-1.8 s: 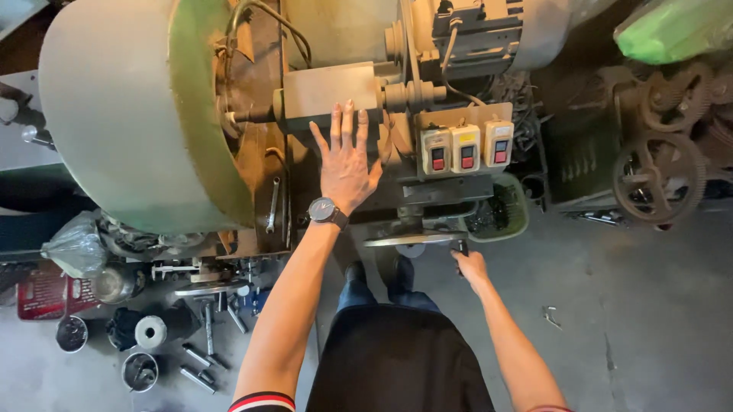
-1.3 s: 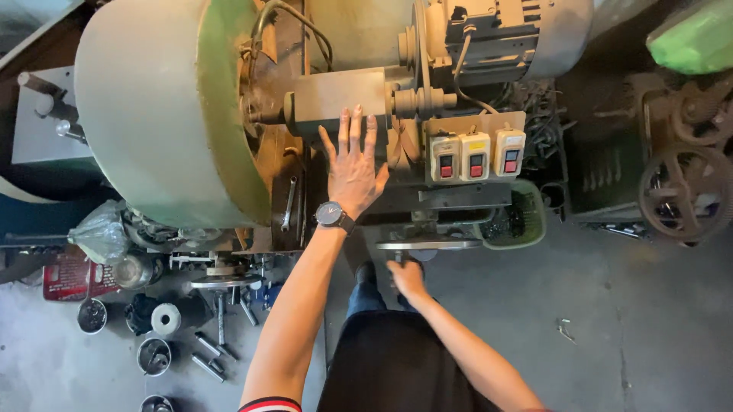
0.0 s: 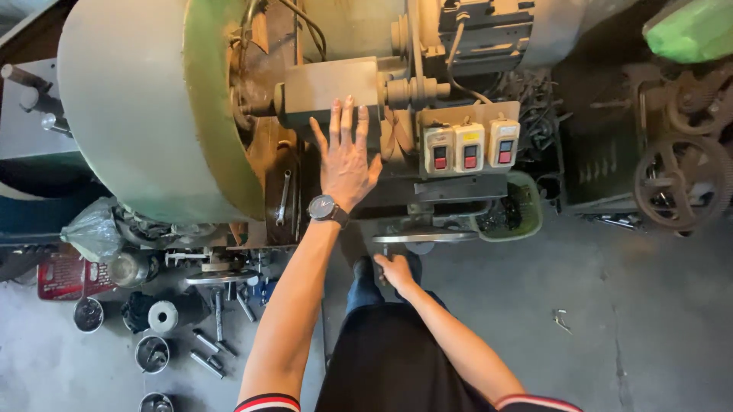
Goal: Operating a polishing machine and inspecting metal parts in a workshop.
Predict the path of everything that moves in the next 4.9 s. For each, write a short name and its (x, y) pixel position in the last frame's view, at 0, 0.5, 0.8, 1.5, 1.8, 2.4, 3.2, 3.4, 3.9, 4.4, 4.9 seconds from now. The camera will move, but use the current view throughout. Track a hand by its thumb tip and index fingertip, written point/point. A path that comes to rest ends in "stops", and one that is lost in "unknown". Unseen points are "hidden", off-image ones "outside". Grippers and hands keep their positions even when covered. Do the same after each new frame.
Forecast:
large metal handwheel with crank: (424, 237) (417, 236) (418, 236) (420, 243) (423, 245) (424, 270) (424, 270) (424, 270) (424, 270) (427, 255) (418, 254)
small metal feed handwheel: (220, 277) (220, 277) (220, 277) (220, 277) (220, 277) (225, 274) (248, 274) (253, 275) (212, 295) stops
grinding spindle carriage with motor and switches: (331, 92) (323, 93) (326, 92) (326, 95) (351, 90) (367, 142) (367, 142) (367, 142) (367, 142) (342, 112) (336, 111)
left hand: (380, 160)/(361, 105) (375, 158)/(355, 107) (377, 162)/(357, 106) (373, 163)/(356, 112) (377, 265)/(368, 235) (211, 284)/(211, 287) (233, 267)/(218, 276) (236, 267)/(224, 277) (271, 311)/(259, 318) (389, 176)/(381, 133) (376, 186)/(371, 133)
right hand: (378, 253)/(380, 265) (443, 253)/(447, 261) (457, 249)/(465, 257) (377, 265)/(379, 272) (466, 262)/(463, 262) (313, 319)/(308, 299) (304, 306)/(295, 283) (306, 309)/(300, 286) (398, 282)/(398, 274) (442, 264)/(451, 252) (459, 272)/(460, 279)

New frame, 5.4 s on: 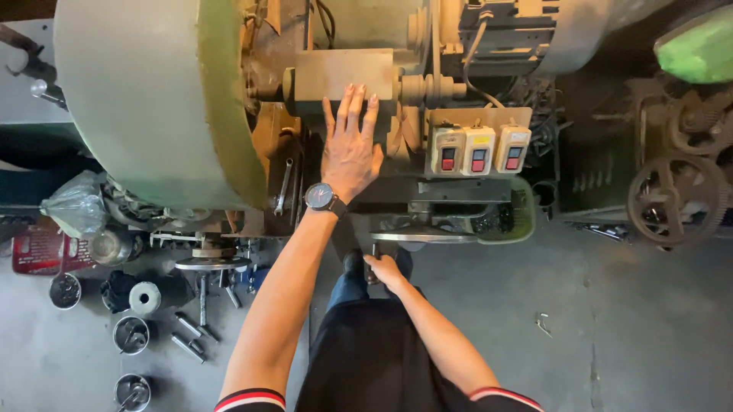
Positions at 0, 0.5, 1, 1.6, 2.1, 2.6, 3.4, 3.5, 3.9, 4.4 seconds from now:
large metal handwheel with crank: (423, 238) (414, 233) (418, 232) (415, 227) (415, 227) (417, 233) (419, 226) (423, 227) (420, 230) (435, 214)
grinding spindle carriage with motor and switches: (344, 82) (338, 83) (334, 82) (329, 76) (334, 75) (336, 78) (338, 73) (339, 71) (331, 75) (333, 67)
left hand: (376, 149)/(373, 95) (370, 150)/(364, 95) (370, 152)/(363, 94) (373, 149)/(359, 89) (370, 147)/(361, 89) (371, 150)/(363, 93) (383, 149)/(370, 90) (386, 149)/(371, 90) (388, 155)/(376, 107) (453, 213)/(454, 179)
right hand: (365, 256)/(368, 267) (452, 252)/(455, 260) (405, 258)/(407, 269) (430, 252)/(432, 259) (445, 252)/(449, 261) (363, 258)/(365, 267) (441, 251)/(445, 259) (412, 254)/(413, 262) (369, 254)/(372, 262) (477, 234)/(487, 234)

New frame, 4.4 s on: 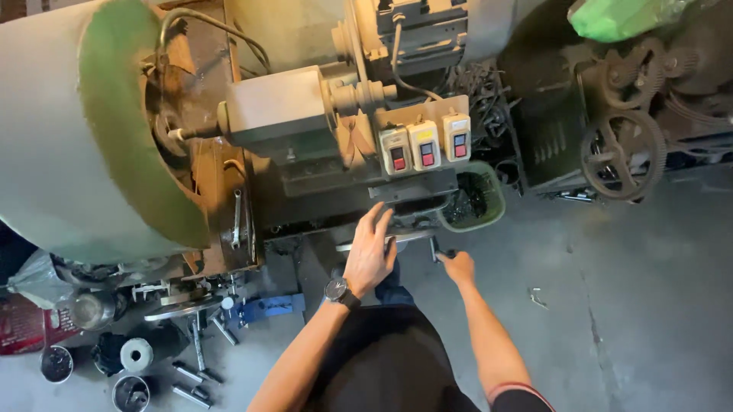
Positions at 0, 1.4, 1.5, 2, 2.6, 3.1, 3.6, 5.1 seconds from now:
large metal handwheel with crank: (395, 238) (345, 258) (345, 258) (402, 254) (402, 256) (405, 246) (378, 269) (277, 356)
grinding spindle carriage with motor and switches: (276, 106) (259, 127) (259, 127) (265, 141) (293, 145) (322, 106) (351, 115) (4, 284)
curved green hinged guard: (89, 132) (89, 132) (89, 132) (89, 132) (89, 132) (89, 132) (89, 132) outside
left hand: (393, 242)/(388, 209) (394, 217)/(380, 176) (396, 219)/(378, 178) (374, 283)/(370, 266) (381, 286)/(380, 271) (384, 278)/(383, 264) (301, 324)/(298, 310) outside
right hand: (437, 255)/(447, 253) (413, 208)/(407, 171) (410, 204)/(407, 171) (407, 267)/(412, 254) (431, 285)/(425, 290) (371, 286)/(371, 282) (410, 305)/(416, 302) (208, 330)/(201, 328)

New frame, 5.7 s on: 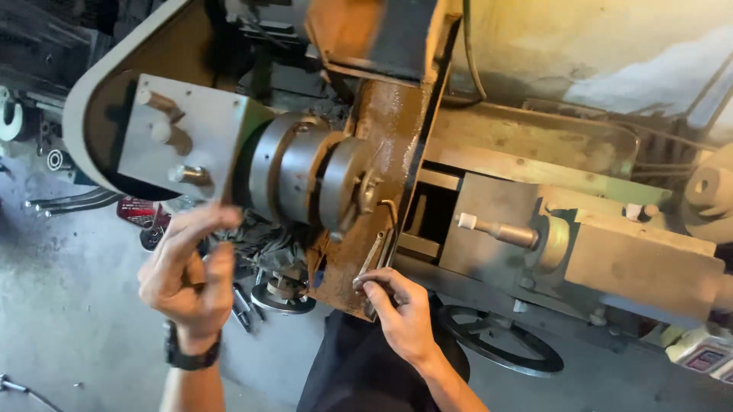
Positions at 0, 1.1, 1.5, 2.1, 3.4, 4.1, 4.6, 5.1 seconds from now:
gray cloth rag: (273, 246) outside (495, 388) (443, 222) (439, 256) (408, 226) (433, 324) (355, 318)
round steel lathe chuck: (309, 174) (309, 174) (309, 174) (360, 191) (388, 206) (448, 205) (419, 247) (419, 247)
left hand: (224, 234)/(217, 214) outside (452, 274)/(446, 265) (358, 112)/(332, 106) (334, 141)/(321, 128) (325, 184)/(310, 167) (378, 343)/(381, 298) (368, 322)/(354, 282)
right hand: (368, 287)/(361, 283) outside/(388, 344) outside (432, 233)/(452, 197) (439, 245)/(433, 225) (408, 239)/(404, 208) (446, 325)/(435, 298) (367, 384)/(360, 304)

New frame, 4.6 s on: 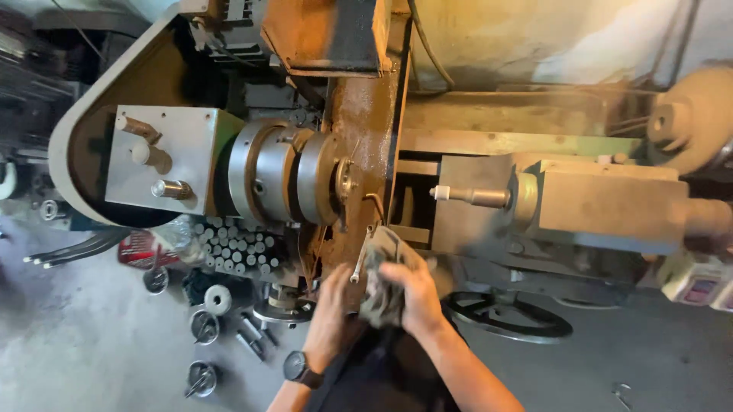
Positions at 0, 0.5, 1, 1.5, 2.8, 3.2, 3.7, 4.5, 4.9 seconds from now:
gray cloth rag: (385, 275) (308, 286) (277, 219) (235, 258) stops
round steel lathe chuck: (289, 174) (289, 174) (289, 174) (289, 174) (372, 182) (377, 175) (372, 175) (354, 162) (342, 179)
small shiny metal sleeve: (172, 189) (172, 189) (265, 147) (329, 246) (398, 205) (402, 202) (402, 202) (404, 179) (391, 181)
left hand: (349, 307)/(344, 266) (327, 282)/(315, 253) (301, 239)/(266, 196) (316, 265)/(302, 238) (302, 189)/(300, 176) (308, 190)/(306, 176) (316, 201)/(296, 173) (314, 202)/(290, 178) (309, 169)/(292, 141)
right hand: (386, 267)/(377, 249) (310, 315)/(307, 260) (262, 163)/(231, 122) (322, 256)/(319, 239) (405, 211)/(405, 191) (406, 209)/(406, 186) (431, 149)/(405, 154) (406, 148)/(370, 165) (418, 170)/(418, 160)

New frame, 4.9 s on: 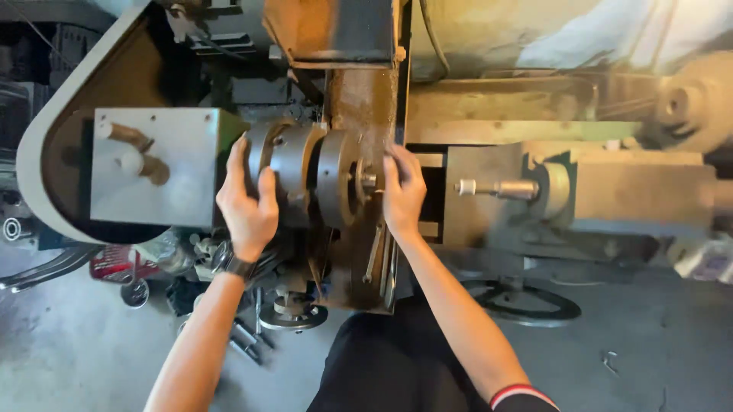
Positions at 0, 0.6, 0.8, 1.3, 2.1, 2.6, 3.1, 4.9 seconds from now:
curved green hinged guard: (334, 31) (334, 31) (334, 31) (334, 31) (334, 31) (334, 31) (334, 31) outside
round steel lathe chuck: (304, 176) (291, 166) (292, 164) (293, 167) (324, 128) (324, 121) (327, 118) (291, 249)
long bent metal wrench: (387, 252) (387, 252) (387, 252) (381, 295) (351, 242) (346, 231) (337, 237) (379, 313)
left hand: (264, 168)/(240, 137) (268, 143)/(234, 113) (275, 146)/(243, 114) (269, 137)/(233, 103) (403, 139)/(404, 126) (408, 122)/(405, 119) (413, 131)/(409, 130) outside
right hand: (387, 160)/(385, 150) (379, 296)/(410, 267) (396, 272)/(412, 266) (390, 289)/(382, 289) (352, 244)/(344, 229) (352, 238)/(345, 223) (349, 225)/(345, 234) unknown

